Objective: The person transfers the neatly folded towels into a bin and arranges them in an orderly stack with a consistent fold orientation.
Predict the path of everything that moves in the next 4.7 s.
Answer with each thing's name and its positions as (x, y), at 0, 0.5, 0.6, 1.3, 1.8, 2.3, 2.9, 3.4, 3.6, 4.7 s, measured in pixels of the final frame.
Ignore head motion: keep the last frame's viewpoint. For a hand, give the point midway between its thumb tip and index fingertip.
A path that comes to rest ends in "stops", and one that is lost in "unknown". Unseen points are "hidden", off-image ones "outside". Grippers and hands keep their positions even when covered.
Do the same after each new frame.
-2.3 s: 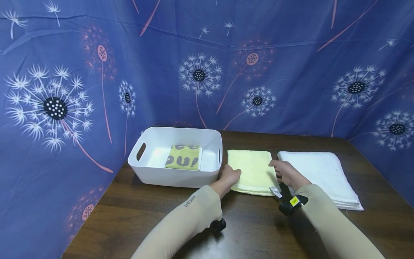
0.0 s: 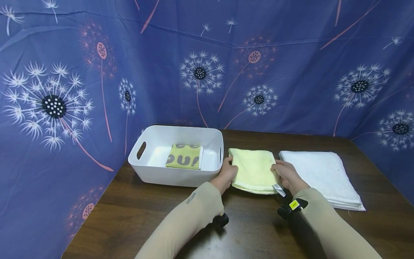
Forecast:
pale yellow folded towel: (254, 170) (255, 167) (255, 167) (258, 162) (259, 158) (260, 155) (260, 152) (259, 149) (258, 147) (246, 140)
left hand: (239, 165) (240, 162) (240, 160) (242, 156) (244, 152) (244, 148) (244, 146) (242, 142) (240, 139) (228, 133)
right hand: (279, 167) (280, 164) (280, 163) (283, 158) (285, 153) (286, 150) (286, 148) (286, 144) (285, 141) (275, 135)

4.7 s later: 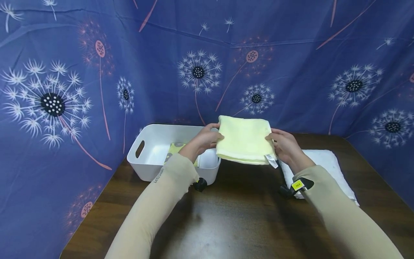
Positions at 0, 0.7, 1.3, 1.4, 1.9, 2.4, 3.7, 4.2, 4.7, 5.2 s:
pale yellow folded towel: (245, 138) (235, 134) (227, 131) (225, 130) (218, 130) (212, 131) (194, 133) (191, 136) (187, 140) (183, 147)
left hand: (226, 131) (216, 127) (207, 124) (206, 124) (198, 126) (192, 126) (174, 129) (171, 132) (167, 137) (165, 140)
right hand: (272, 133) (262, 127) (252, 124) (251, 123) (243, 123) (236, 124) (217, 129) (214, 132) (210, 135) (209, 141)

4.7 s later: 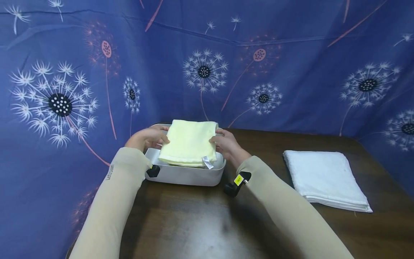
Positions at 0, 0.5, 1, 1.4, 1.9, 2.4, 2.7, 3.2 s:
pale yellow folded towel: (190, 142) (186, 150) (190, 155) stops
left hand: (172, 137) (170, 140) (171, 135) (180, 129) (193, 122) (208, 121) (217, 122) (232, 124)
right hand: (215, 135) (215, 142) (216, 139) (223, 133) (237, 128) (248, 126) (254, 125) (269, 126)

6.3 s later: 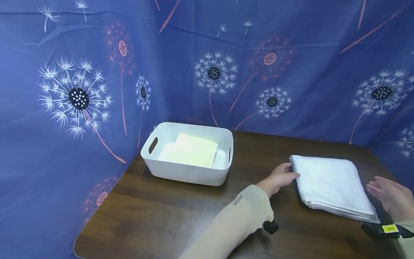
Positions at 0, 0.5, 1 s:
left hand: (302, 172) (302, 180) (304, 182)

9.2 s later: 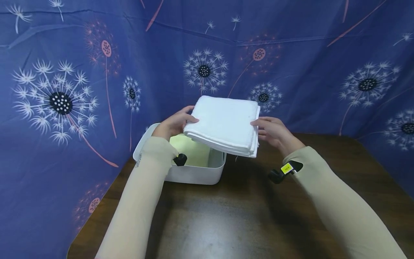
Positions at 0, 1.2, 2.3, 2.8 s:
white folded towel: (223, 124) (197, 128) (189, 141) (188, 147)
left hand: (201, 113) (174, 117) (168, 135) (168, 143)
right hand: (259, 120) (233, 126) (217, 144) (213, 149)

